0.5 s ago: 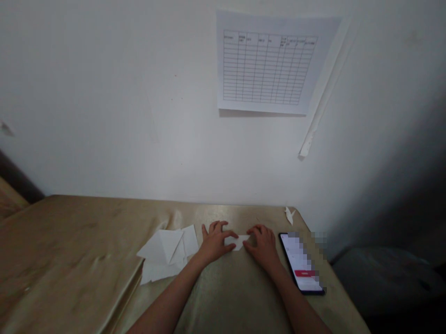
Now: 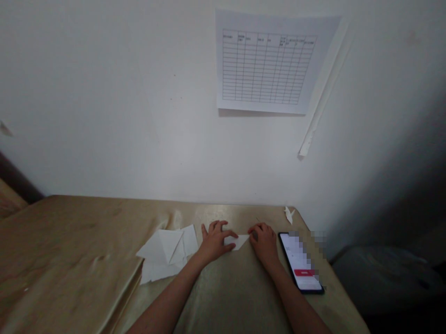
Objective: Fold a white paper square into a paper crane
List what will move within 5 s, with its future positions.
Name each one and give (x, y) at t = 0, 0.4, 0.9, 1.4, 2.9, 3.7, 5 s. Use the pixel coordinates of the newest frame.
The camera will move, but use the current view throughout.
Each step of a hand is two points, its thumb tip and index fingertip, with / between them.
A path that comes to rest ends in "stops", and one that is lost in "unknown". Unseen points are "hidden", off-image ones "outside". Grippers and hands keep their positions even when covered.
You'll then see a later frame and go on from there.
left hand: (233, 248)/(237, 238) (235, 257)/(236, 238) (235, 251)/(236, 236) (235, 239)/(232, 235) (236, 250)/(241, 236) (227, 238)/(234, 231) (228, 246)/(232, 231)
right hand: (254, 236)/(250, 233) (254, 235)/(250, 233) (246, 243)/(242, 236) (248, 237)/(245, 236) (249, 236)/(243, 230) (249, 237)/(244, 233) (244, 240)/(240, 240)

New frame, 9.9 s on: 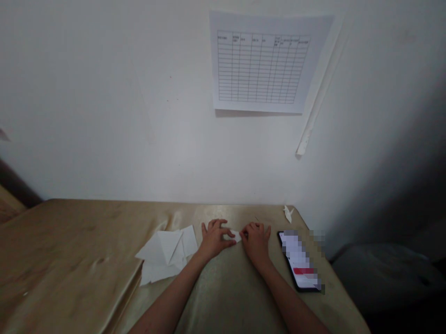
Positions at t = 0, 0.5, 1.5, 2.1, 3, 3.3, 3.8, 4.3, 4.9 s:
right hand: (244, 232)/(243, 234) (243, 232)/(243, 233) (240, 239)/(243, 231) (253, 232)/(249, 230) (248, 233)/(249, 229) (243, 238)/(246, 229) (238, 243)/(244, 230) (244, 236)/(245, 230) (252, 230)/(249, 228)

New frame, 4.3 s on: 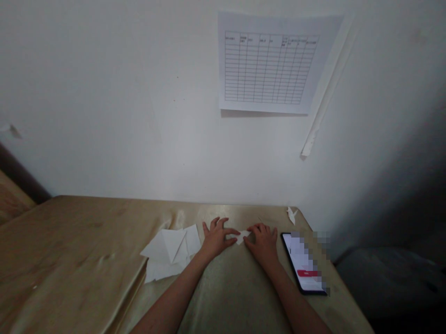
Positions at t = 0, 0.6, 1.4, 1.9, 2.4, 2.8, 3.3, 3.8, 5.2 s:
right hand: (247, 237)/(249, 231) (255, 230)/(252, 229) (250, 234)/(251, 230) (242, 243)/(246, 231) (245, 238)/(246, 231) (251, 232)/(250, 231) (255, 230)/(253, 228) (249, 236)/(250, 230) (244, 242)/(241, 237)

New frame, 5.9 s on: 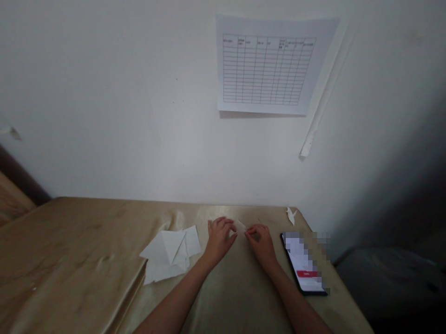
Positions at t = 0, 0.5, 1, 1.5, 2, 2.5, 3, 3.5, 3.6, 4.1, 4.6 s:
small folded white paper: (238, 228) (242, 236) (243, 236) (241, 233) (240, 238) stops
left hand: (235, 235)/(235, 231) (238, 237)/(240, 233) (240, 241)/(242, 236) (241, 241)/(239, 235) (235, 241)/(240, 229) (233, 242)/(240, 234) (232, 246)/(242, 239) (238, 245)/(242, 237) (238, 245)/(242, 236) (239, 243)/(241, 234) (238, 244)/(240, 232)
right hand: (248, 233)/(248, 235) (245, 234)/(242, 235) (245, 234)/(244, 233) (245, 235)/(244, 234) (248, 235)/(244, 230) (247, 241)/(241, 237) (249, 242)/(242, 239) (250, 244)/(242, 241) (250, 244)/(242, 241) (250, 244)/(242, 242) (248, 241)/(242, 234)

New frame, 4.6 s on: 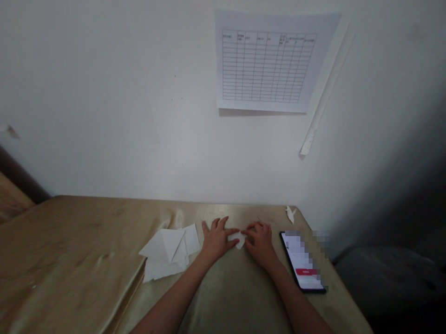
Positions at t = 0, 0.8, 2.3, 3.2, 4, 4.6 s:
left hand: (237, 243)/(240, 231) (238, 242)/(239, 230) (236, 242)/(238, 231) (231, 245)/(231, 242) (236, 241)/(240, 231) (235, 242)/(238, 232)

